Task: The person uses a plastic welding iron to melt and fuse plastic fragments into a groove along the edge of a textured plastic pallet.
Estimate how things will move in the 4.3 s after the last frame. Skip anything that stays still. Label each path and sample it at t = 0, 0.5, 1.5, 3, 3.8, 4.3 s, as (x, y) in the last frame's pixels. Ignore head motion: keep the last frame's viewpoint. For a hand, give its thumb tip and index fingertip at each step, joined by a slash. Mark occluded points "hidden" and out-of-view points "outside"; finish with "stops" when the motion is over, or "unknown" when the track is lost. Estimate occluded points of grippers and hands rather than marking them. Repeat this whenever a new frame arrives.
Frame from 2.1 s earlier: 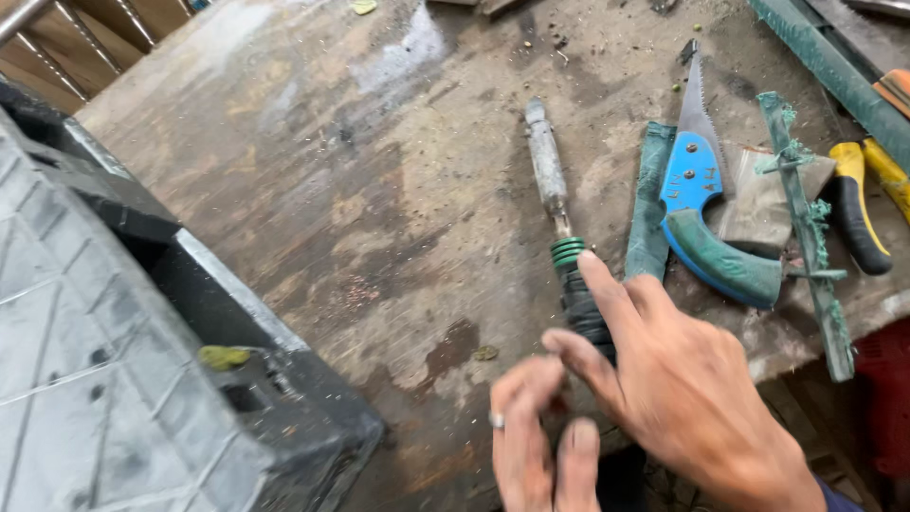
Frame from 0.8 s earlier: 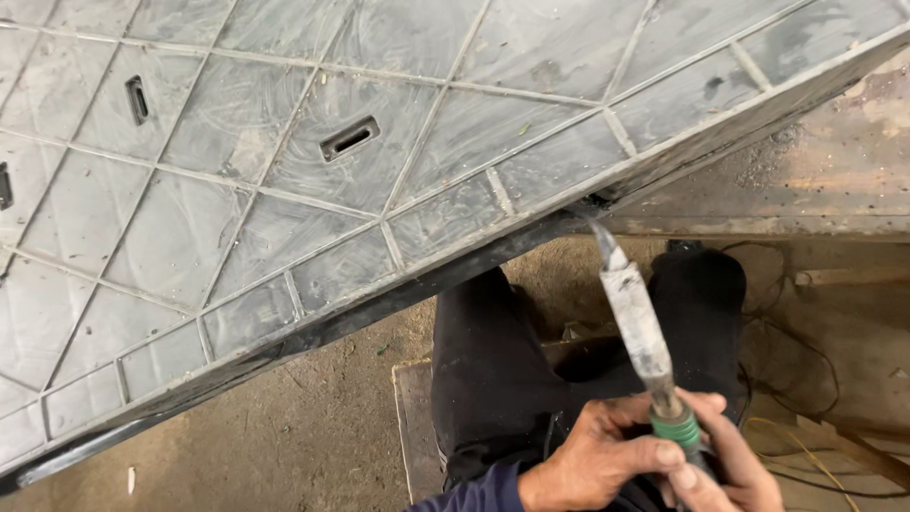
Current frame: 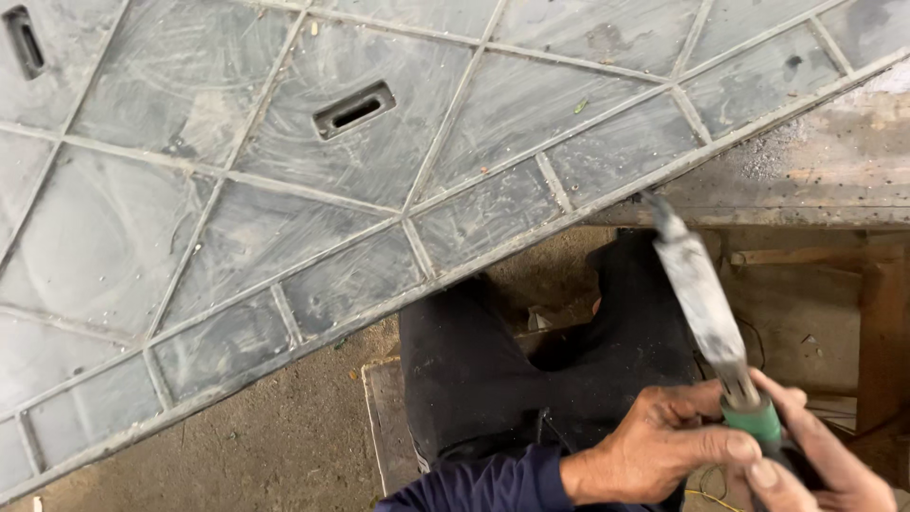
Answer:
plastic welding iron with green and black handle: (725, 353) (639, 321) (631, 327) (656, 345) (621, 337) (645, 334)
left hand: (739, 440)/(760, 423) (661, 391)/(680, 363) (654, 391)/(665, 385) (667, 411)/(679, 404) (632, 403)/(640, 400) (659, 404)/(670, 402)
right hand: (754, 452)/(766, 389) (674, 407)/(666, 347) (665, 406)/(655, 354) (687, 424)/(679, 374) (654, 415)/(640, 369) (682, 413)/(668, 366)

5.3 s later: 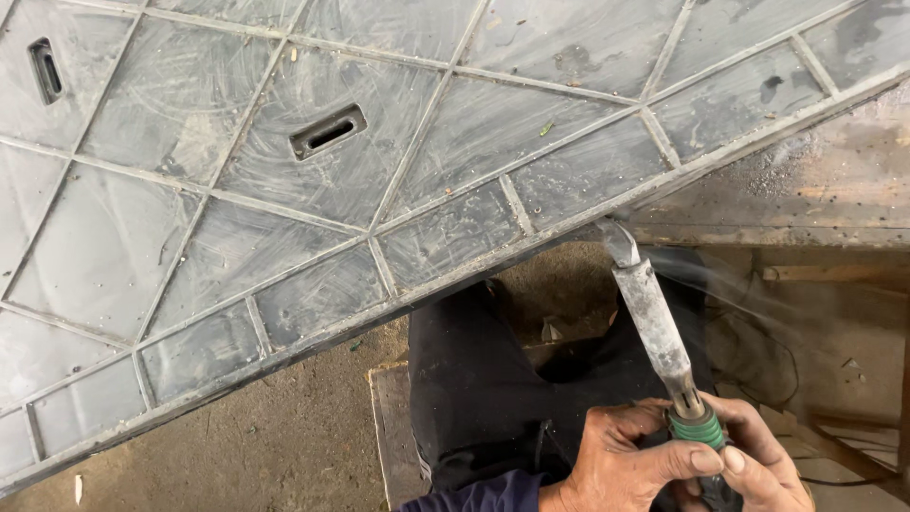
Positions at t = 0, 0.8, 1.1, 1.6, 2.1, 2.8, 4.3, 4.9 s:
plastic welding iron with green and black handle: (671, 363) (670, 358) (677, 360) (674, 345) (683, 355) (675, 340) (596, 331) (601, 307)
left hand: (707, 454)/(708, 450) (683, 443)/(693, 442) (692, 453)/(698, 441) (695, 423)/(700, 420) (711, 431)/(714, 432) (722, 415)/(714, 403) (623, 382)/(622, 349) (621, 345)/(626, 312)
right hand: (732, 446)/(696, 402) (719, 451)/(699, 395) (727, 442)/(696, 398) (719, 421)/(699, 377) (723, 423)/(699, 383) (728, 395)/(685, 372) (575, 386)/(596, 338) (583, 351)/(610, 310)

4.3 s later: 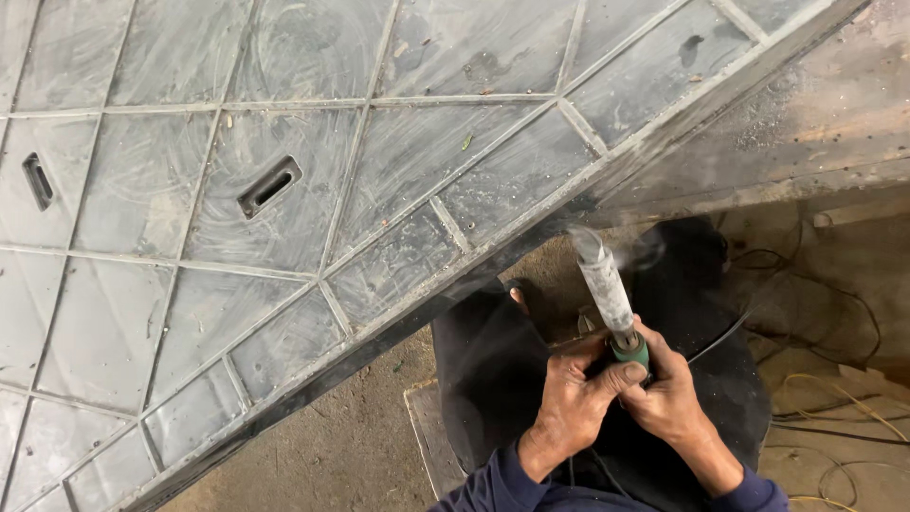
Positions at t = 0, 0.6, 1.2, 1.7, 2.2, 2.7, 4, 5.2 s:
plastic welding iron with green and black handle: (617, 316) (620, 290) (621, 296) (616, 299) (616, 303) (627, 309) (638, 336) (658, 329)
left hand: (642, 370)/(642, 334) (639, 330)/(644, 293) (637, 335)/(644, 288) (635, 342)/(644, 300) (640, 345)/(639, 310) (656, 350)/(645, 337) (658, 400)/(661, 373) (669, 397)/(685, 358)
right hand: (609, 375)/(625, 321) (611, 337)/(635, 290) (610, 339)/(632, 292) (607, 357)/(629, 298) (607, 358)/(623, 306) (614, 367)/(619, 317) (661, 428)/(663, 361) (658, 409)/(684, 351)

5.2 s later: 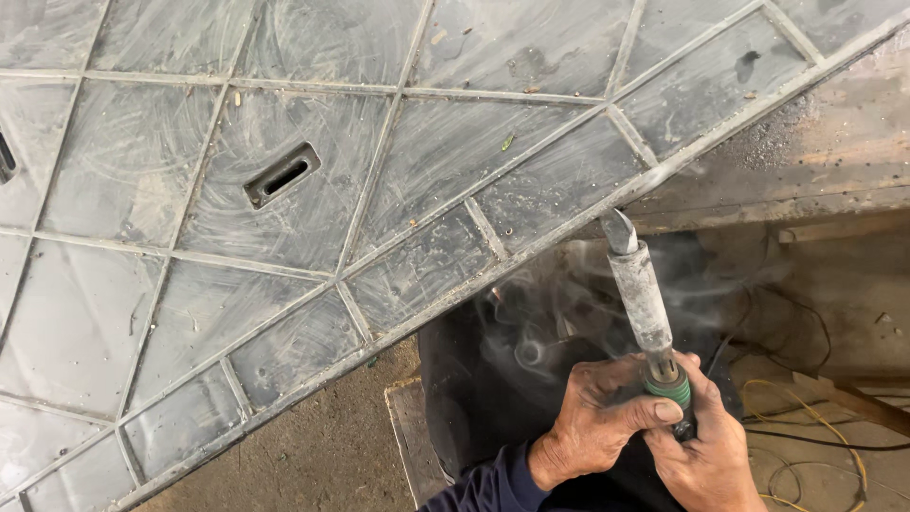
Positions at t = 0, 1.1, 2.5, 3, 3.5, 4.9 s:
plastic welding iron with green and black handle: (654, 337) (629, 330) (684, 301) (700, 309) (692, 298) (708, 320)
left hand: (674, 407)/(686, 368) (650, 398)/(663, 364) (719, 360)/(724, 345) (736, 376)/(739, 338) (738, 359)/(729, 327) (738, 400)/(747, 380)
right hand: (648, 416)/(675, 358) (637, 412)/(657, 349) (702, 362)/(721, 300) (722, 375)/(728, 312) (724, 368)/(719, 303) (733, 400)/(745, 334)

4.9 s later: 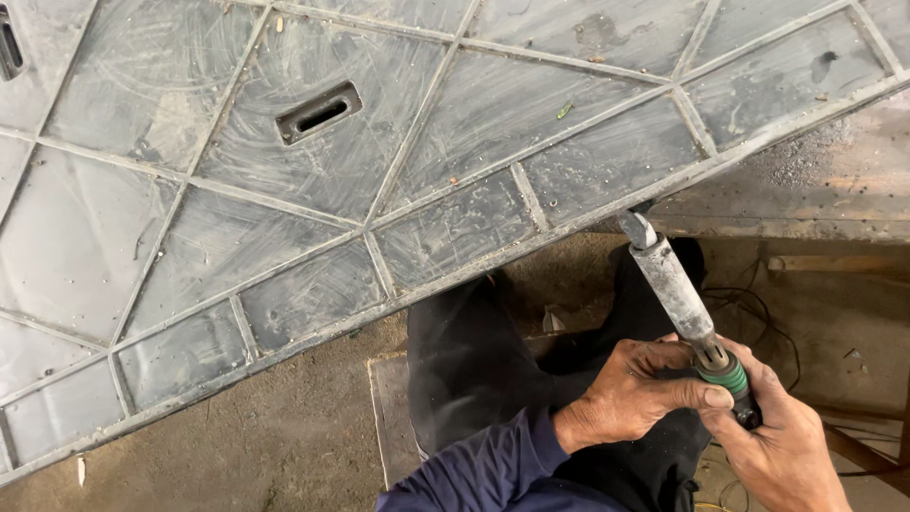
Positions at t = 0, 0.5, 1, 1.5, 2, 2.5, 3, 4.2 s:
plastic welding iron with green and black handle: (695, 326) (701, 337) (696, 327) (705, 342) (711, 349) (675, 348) (677, 346) (732, 365)
left hand: (719, 401)/(728, 384) (718, 410)/(726, 396) (716, 408)/(722, 390) (722, 432)/(731, 408) (713, 446)/(719, 429) (686, 443)/(691, 433) (693, 439)/(688, 444) (728, 451)/(740, 437)
right hand: (708, 406)/(727, 344) (706, 410)/(727, 351) (696, 411)/(718, 349) (701, 445)/(739, 372) (706, 452)/(744, 385) (676, 459)/(713, 387) (677, 462)/(713, 387) (720, 457)/(758, 394)

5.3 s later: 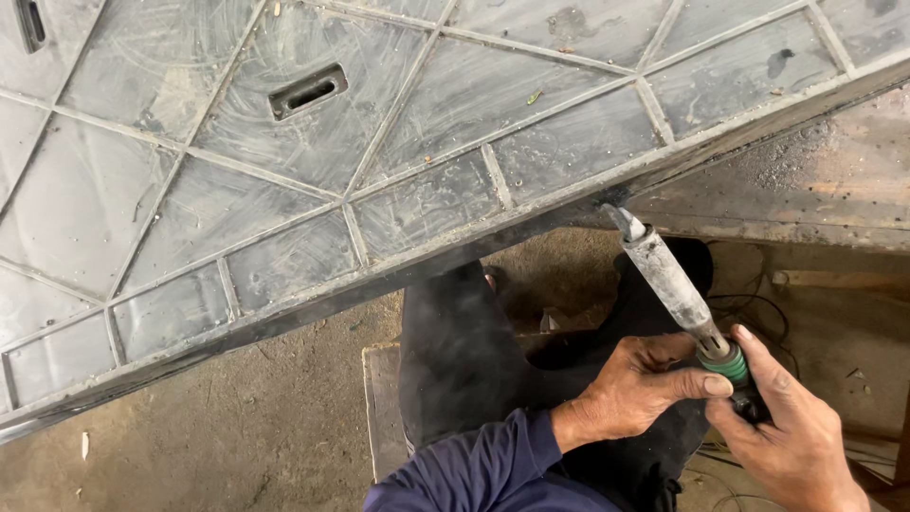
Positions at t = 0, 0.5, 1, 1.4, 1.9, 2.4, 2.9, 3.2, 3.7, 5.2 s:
plastic welding iron with green and black handle: (694, 317) (672, 331) (678, 307) (682, 304) (651, 315) (635, 318) (614, 300) (610, 300) (608, 307) (601, 302)
left hand: (712, 383)/(725, 363) (692, 396)/(699, 378) (695, 365)/(704, 346) (703, 361)/(711, 343) (673, 375)/(676, 343) (663, 377)/(644, 352) (648, 345)/(626, 320) (645, 340)/(627, 318) (636, 348)/(625, 331) (616, 340)/(624, 305)
right hand: (711, 393)/(742, 330) (684, 399)/(701, 336) (686, 368)/(718, 311) (693, 368)/(724, 307) (663, 390)/(678, 327) (624, 375)/(634, 329) (605, 353)/(607, 309) (601, 354)/(607, 307) (598, 363)/(610, 316) (586, 353)/(616, 307)

